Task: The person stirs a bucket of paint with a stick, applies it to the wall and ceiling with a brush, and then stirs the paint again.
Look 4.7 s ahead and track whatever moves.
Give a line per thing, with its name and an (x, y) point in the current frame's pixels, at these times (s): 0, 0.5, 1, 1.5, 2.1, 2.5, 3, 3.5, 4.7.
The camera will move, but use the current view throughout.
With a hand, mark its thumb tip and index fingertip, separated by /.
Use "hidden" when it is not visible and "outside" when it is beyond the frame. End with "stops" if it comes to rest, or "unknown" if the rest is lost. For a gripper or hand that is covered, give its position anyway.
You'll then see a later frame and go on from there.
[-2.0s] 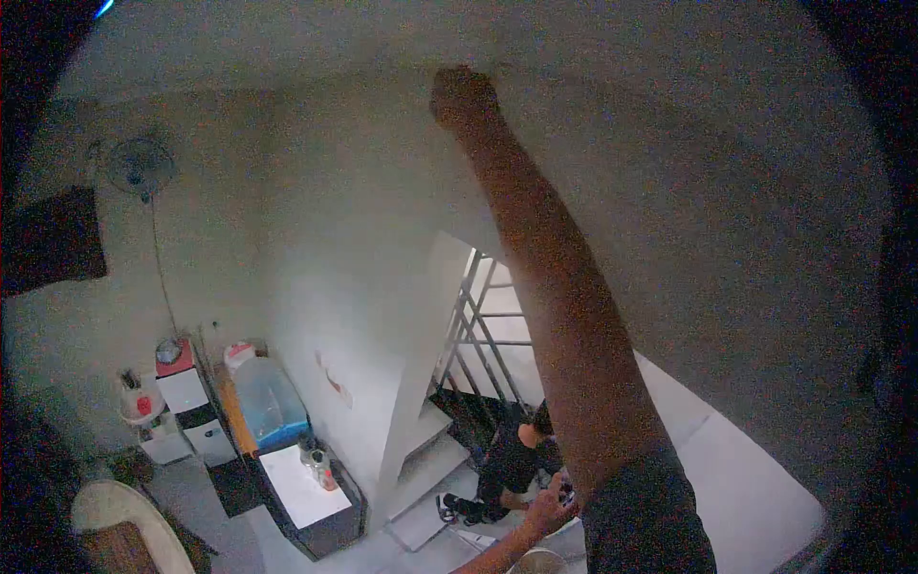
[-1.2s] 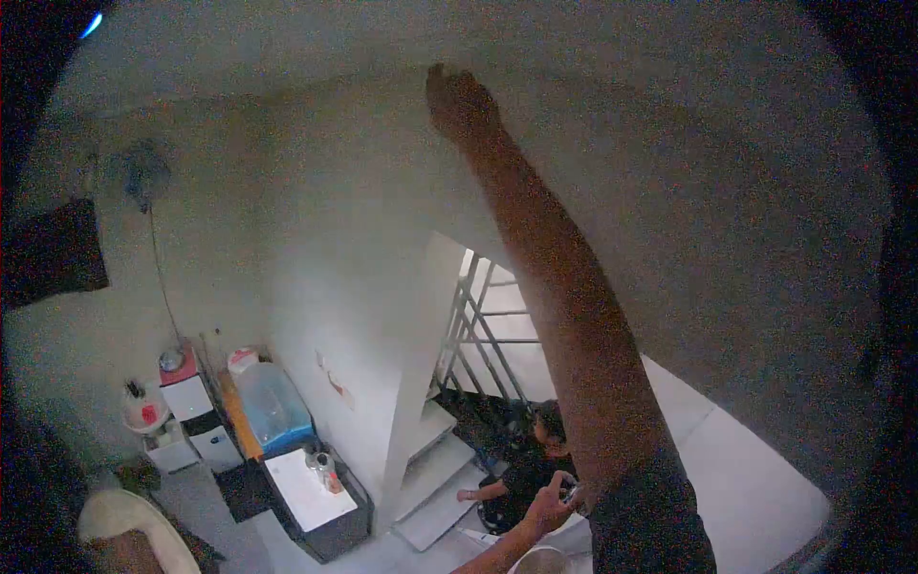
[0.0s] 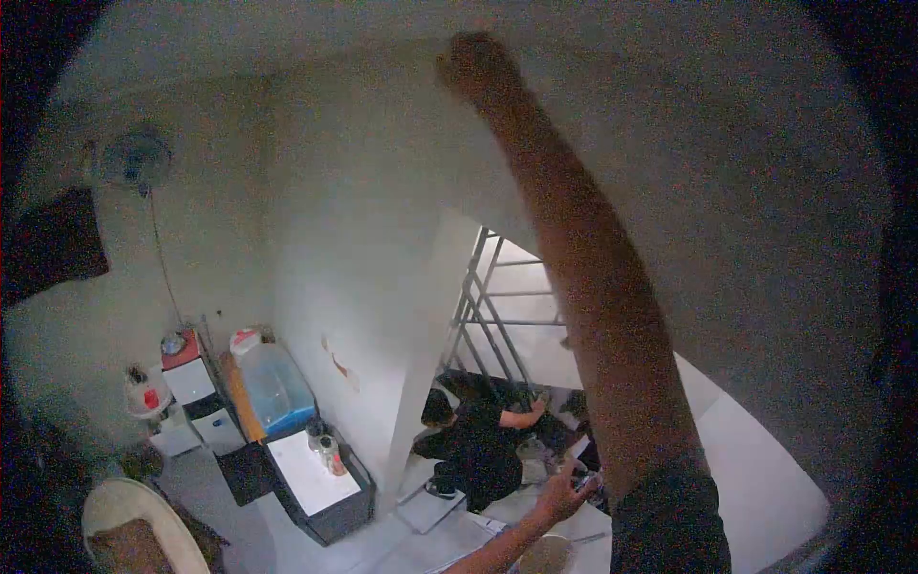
small paint brush with pale handle: hidden hidden hidden hidden hidden hidden hidden (605, 490) (549, 557)
left hand: (598, 479)/(581, 465) (593, 483)/(579, 464) (598, 479)/(578, 463) (597, 481)/(578, 466) (585, 488)/(578, 472) (579, 488)/(574, 469) (583, 475)/(575, 457) (592, 490)/(585, 470) (597, 478)/(585, 474)
right hand: (445, 65)/(459, 56) (404, 175)/(420, 169) (434, 174)/(445, 161) (432, 190)/(442, 182) (451, 217)/(459, 206) (435, 200)/(443, 187) (431, 220)/(440, 213) (596, 506)/(603, 488) (539, 562)/(546, 552)

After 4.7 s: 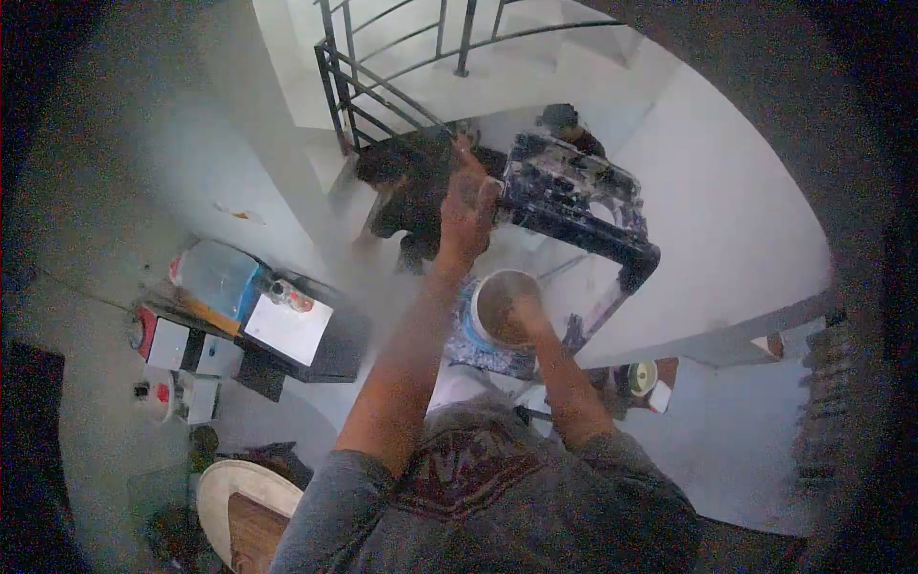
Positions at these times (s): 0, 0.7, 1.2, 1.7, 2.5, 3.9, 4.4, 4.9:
small paint brush with pale handle: (514, 298) (533, 319) (564, 314) (177, 30) (186, 11) hidden hidden hidden
left hand: (491, 184)/(480, 184) (492, 181)/(478, 179) (494, 188)/(471, 172) (484, 191)/(472, 189) (489, 194)/(471, 185) (491, 199)/(480, 195) (485, 191)/(467, 182) (481, 190)/(459, 176)
right hand: (506, 308)/(508, 293) (537, 325)/(538, 323) (582, 310)/(567, 296) (169, 43)/(162, 22) (192, 41)/(197, 31) (132, 69)/(146, 58) (137, 41)/(146, 32) (163, 26)/(168, 18)

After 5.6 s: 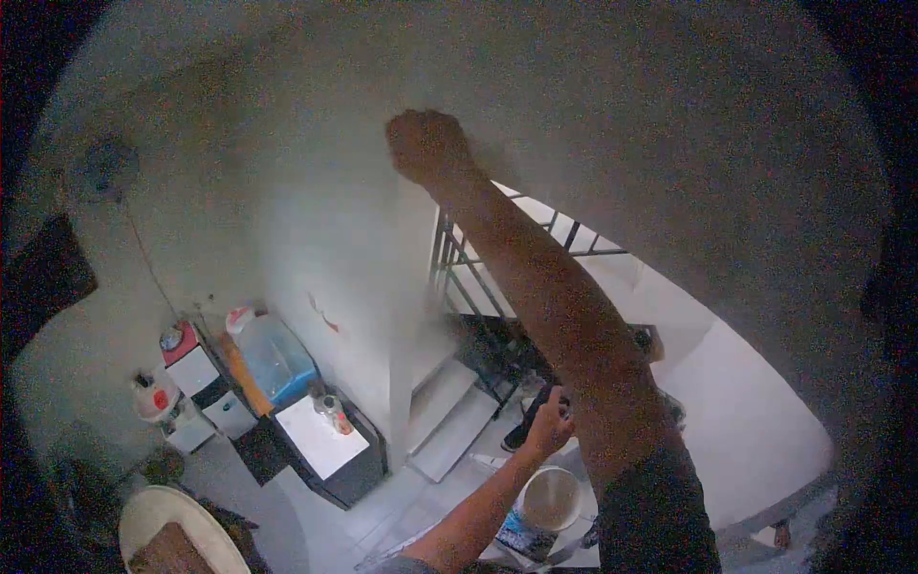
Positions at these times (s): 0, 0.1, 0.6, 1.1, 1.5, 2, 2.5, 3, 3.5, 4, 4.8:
small paint brush with pale handle: hidden hidden hidden hidden hidden hidden outside outside outside outside (589, 502)
right hand: (393, 142)/(400, 141) (390, 161)/(396, 162) (396, 167)/(399, 168) (408, 136)/(423, 120) (424, 100)/(446, 88) (416, 96)/(436, 95) (432, 37)/(457, 27) (484, 28)/(484, 23) (468, 21)/(465, 15) (459, 34)/(460, 27) (597, 503)/(595, 506)

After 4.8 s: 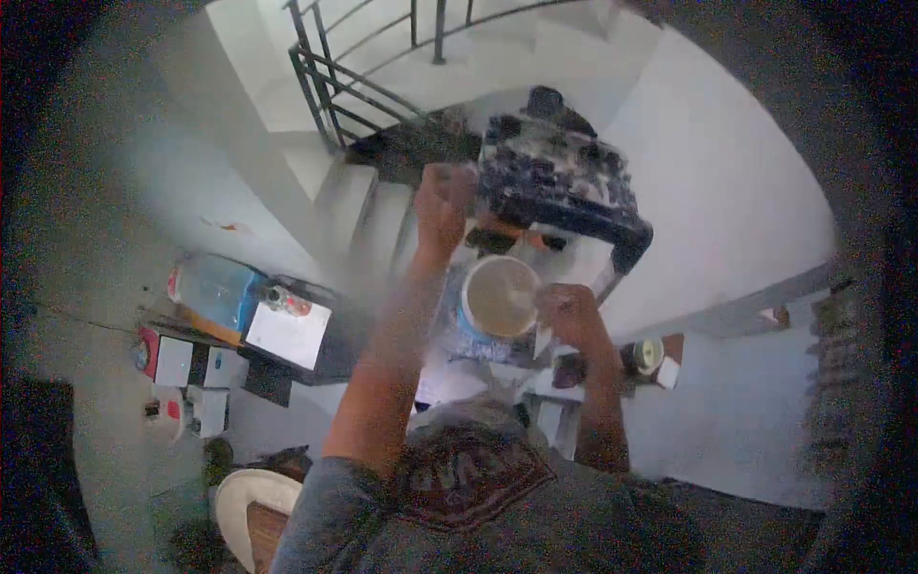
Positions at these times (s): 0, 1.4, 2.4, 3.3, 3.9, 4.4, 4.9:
small paint brush with pale handle: (531, 298) (519, 289) (536, 307) (543, 309) (554, 296) (561, 241) (563, 237)
right hand: (540, 298)/(542, 302) (518, 287)/(519, 284) (545, 307)/(541, 312) (559, 334)/(554, 326) (581, 325)/(569, 314) (573, 256)/(568, 248) (584, 178)/(575, 168)

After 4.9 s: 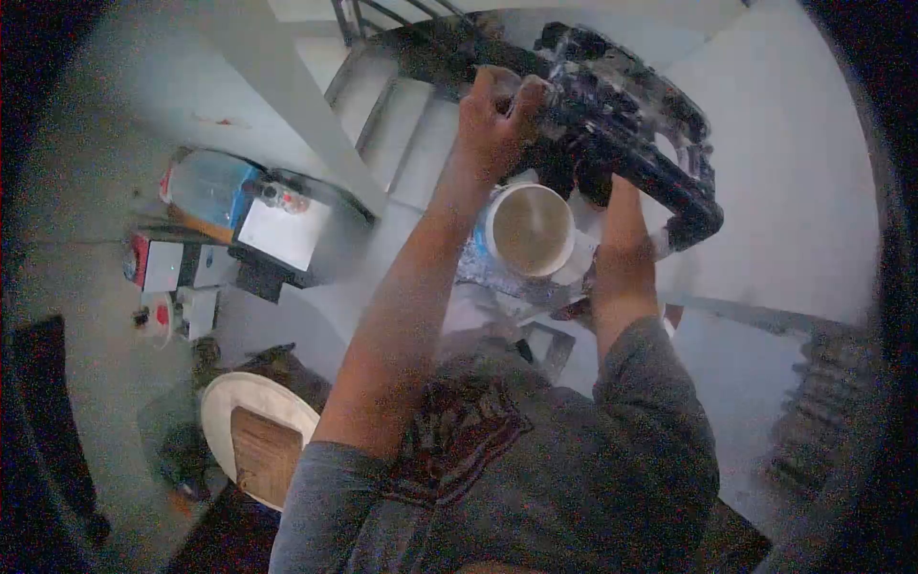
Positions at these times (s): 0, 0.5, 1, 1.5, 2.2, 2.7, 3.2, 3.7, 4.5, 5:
small paint brush with pale handle: (612, 182) (614, 178) (617, 174) (572, 280) (594, 278) (587, 241) (580, 227) (560, 264) (550, 255) (548, 257)
left hand: (533, 84)/(515, 84) (541, 86)/(512, 84) (542, 92)/(512, 83) (546, 103)/(518, 87) (532, 83)/(516, 84) stops
right hand: (650, 126)/(641, 111) (660, 115)/(647, 98) (639, 167)/(627, 152) (593, 296)/(582, 283) (615, 314)/(605, 299) (592, 250)/(585, 246) (581, 245)/(583, 236) (556, 276)/(564, 269) (560, 266)/(554, 261) (558, 265)/(555, 262)

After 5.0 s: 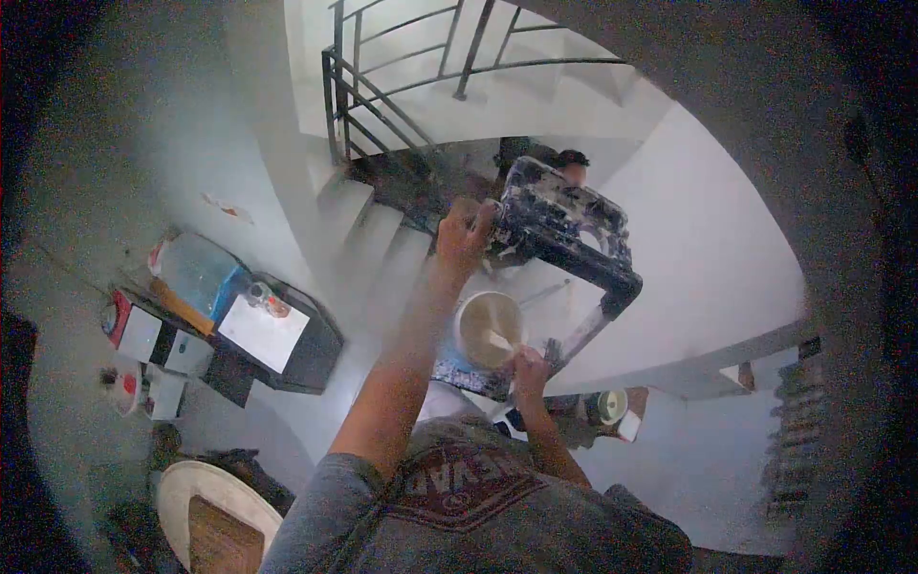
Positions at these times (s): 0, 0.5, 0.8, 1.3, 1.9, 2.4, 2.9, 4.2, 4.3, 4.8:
small paint brush with pale handle: (506, 346) (506, 346) (510, 349) (515, 343) (539, 306) (522, 326) (511, 336) (510, 340) (506, 339) (517, 337)
left hand: (491, 206)/(478, 212) (495, 206)/(484, 213) (491, 206)/(478, 210) (495, 206)/(487, 205) (487, 214)/(475, 207) (485, 205)/(472, 202) (486, 203)/(485, 207) (460, 208)/(467, 208) (485, 223)/(474, 213) (482, 213)/(479, 212)
right hand: (516, 350)/(513, 350) (517, 350)/(514, 348) (521, 355)/(515, 358) (522, 350)/(524, 345) (545, 300)/(551, 305) (532, 317)/(534, 326) (511, 341)/(514, 339) (512, 354)/(513, 351) (511, 352)/(509, 349) (520, 344)/(514, 347)

